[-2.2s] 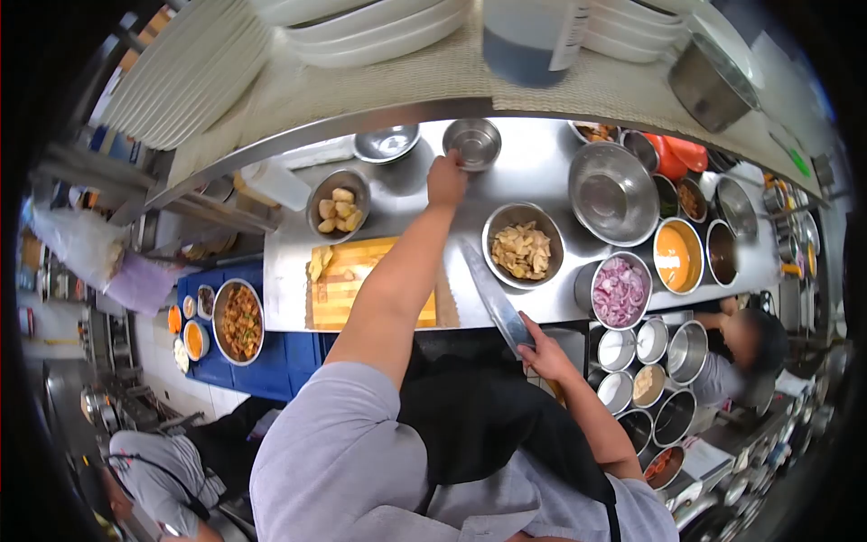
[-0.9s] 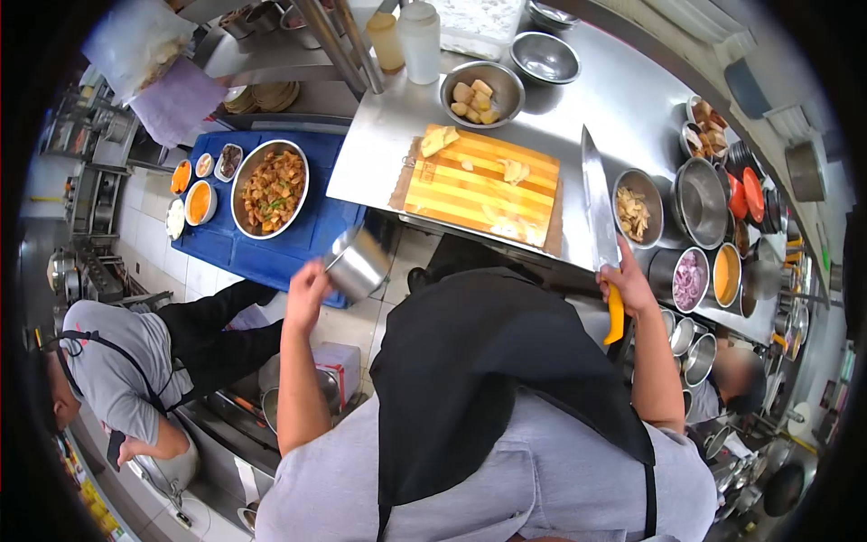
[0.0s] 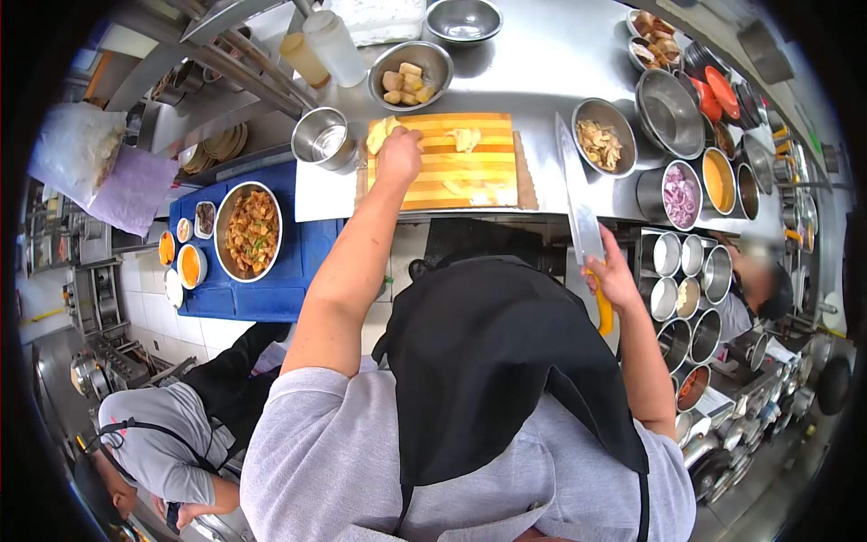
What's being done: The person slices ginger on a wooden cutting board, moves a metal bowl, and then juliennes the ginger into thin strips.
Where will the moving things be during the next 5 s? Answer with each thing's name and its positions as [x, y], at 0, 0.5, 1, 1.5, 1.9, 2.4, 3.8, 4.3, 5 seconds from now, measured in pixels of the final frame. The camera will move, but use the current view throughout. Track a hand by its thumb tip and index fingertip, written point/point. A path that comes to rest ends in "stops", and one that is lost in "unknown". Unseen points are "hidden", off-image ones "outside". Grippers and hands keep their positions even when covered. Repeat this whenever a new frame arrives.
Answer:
large knife with yellow handle: [584, 224] [585, 230] [573, 227] [577, 225] [564, 215] [575, 222] [568, 205] [560, 199] [554, 202]
small ginger scrap: [435, 148] [470, 150] hidden hidden hidden hidden hidden hidden hidden
left hand: [418, 148]/[418, 136] [454, 148]/[455, 148] [590, 136]/[595, 124] [450, 191]/[438, 180] [455, 193]/[449, 183] [458, 138]/[464, 127] [479, 146]/[468, 122] [469, 145]/[460, 127] [471, 143]/[475, 131]
right hand: [586, 260]/[592, 224] [595, 275]/[601, 241] [584, 262]/[584, 230] [589, 260]/[589, 226] [576, 251]/[576, 217] [584, 257]/[587, 222] [584, 240]/[581, 206] [578, 234]/[572, 198] [573, 235]/[569, 200]

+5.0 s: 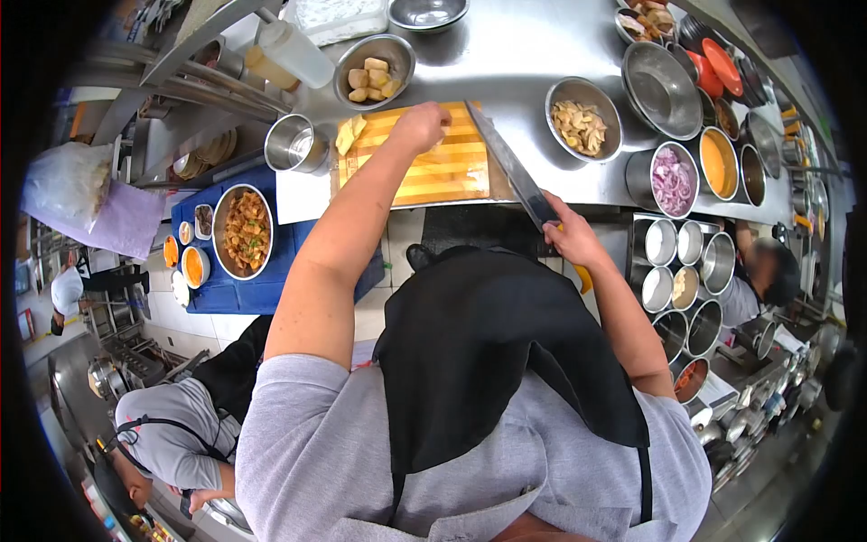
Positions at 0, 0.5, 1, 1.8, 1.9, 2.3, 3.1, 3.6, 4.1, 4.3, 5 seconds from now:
large knife with yellow handle: [527, 192] [513, 192] [506, 192] [503, 191] [503, 191] [499, 191] [492, 171] [490, 179] [491, 180] [493, 179] [484, 174]
stack of ginger slices: [443, 130] [432, 147] [435, 146] [428, 148] [427, 148] [423, 148] [432, 155] [432, 149] [436, 152] stops
left hand: [439, 135]/[444, 122] [443, 160]/[422, 130] [441, 162]/[432, 131] [423, 161]/[439, 138] [416, 168]/[433, 145] [416, 164]/[424, 134] [423, 166]/[427, 146] [430, 164]/[431, 159] [432, 156]/[438, 148] stops
right hand: [548, 227]/[544, 189] [539, 226]/[529, 188] [532, 228]/[523, 190] [528, 229]/[522, 192] [527, 228]/[522, 191] [524, 228]/[518, 191] [534, 206]/[511, 170] [528, 216]/[513, 179] [529, 220]/[518, 188] [532, 218]/[526, 198] [534, 214]/[526, 199]

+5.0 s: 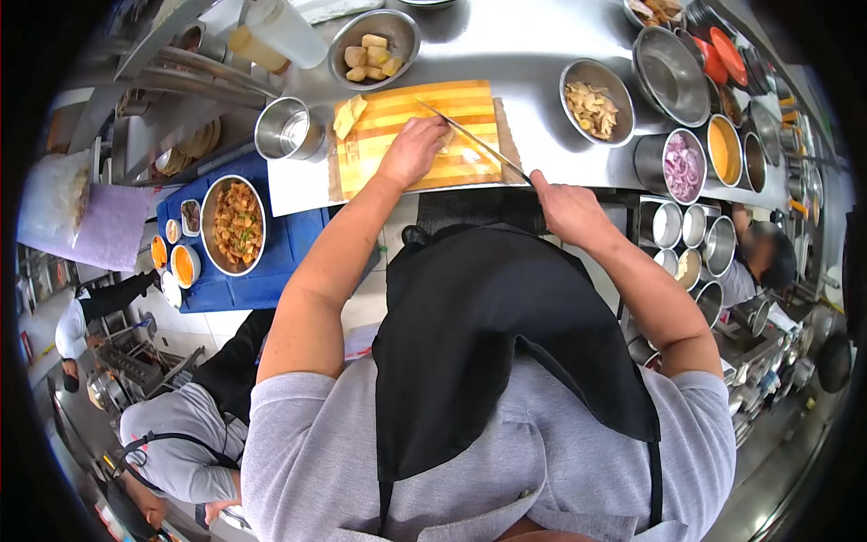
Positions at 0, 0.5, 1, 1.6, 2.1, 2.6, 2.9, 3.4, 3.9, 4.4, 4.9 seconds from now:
right hand: [551, 200]/[542, 184] [545, 196]/[537, 179] [544, 202]/[535, 184] [540, 197]/[531, 180] [546, 199]/[536, 184] [537, 198]/[529, 183] stops

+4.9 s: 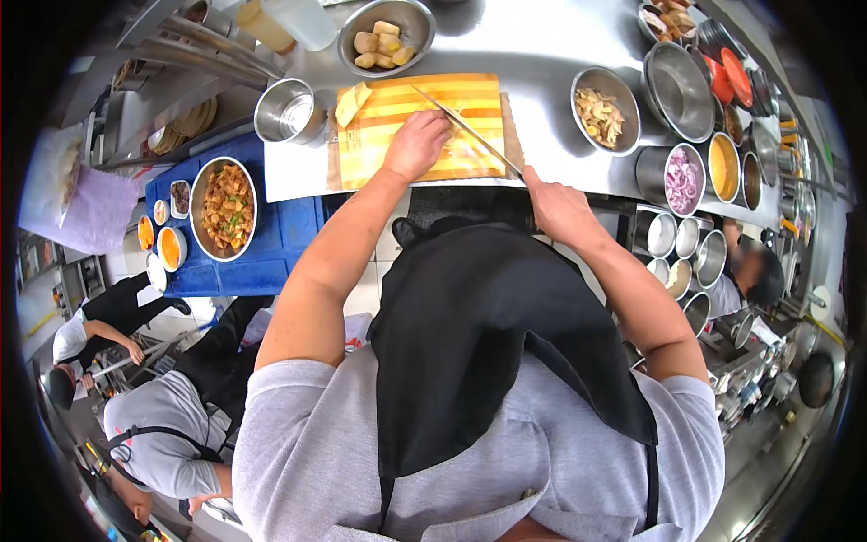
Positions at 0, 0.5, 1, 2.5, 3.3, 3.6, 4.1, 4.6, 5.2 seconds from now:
right hand: [542, 199]/[535, 182] [533, 194]/[527, 180] [534, 195]/[526, 179] [539, 198]/[531, 181] [535, 196]/[526, 178] [534, 194]/[525, 178] [539, 198]/[531, 182] [535, 196]/[527, 179] [528, 191]/[519, 174]

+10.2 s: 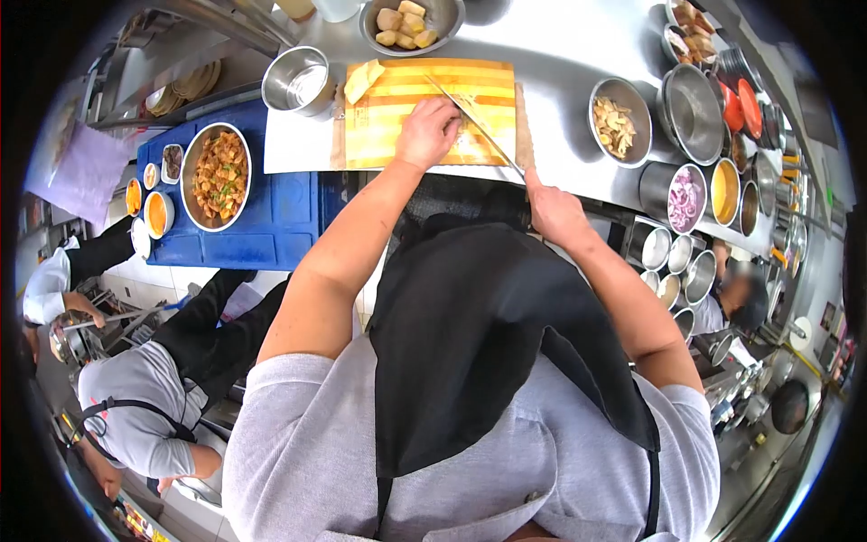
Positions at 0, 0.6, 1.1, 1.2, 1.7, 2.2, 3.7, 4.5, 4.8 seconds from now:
right hand: [540, 203]/[534, 179] [540, 204]/[532, 183] [530, 204]/[525, 184] [538, 200]/[532, 178] [539, 203]/[530, 174] [539, 198]/[530, 168] [536, 215]/[532, 196] [532, 211]/[526, 193] [523, 208]/[518, 192]

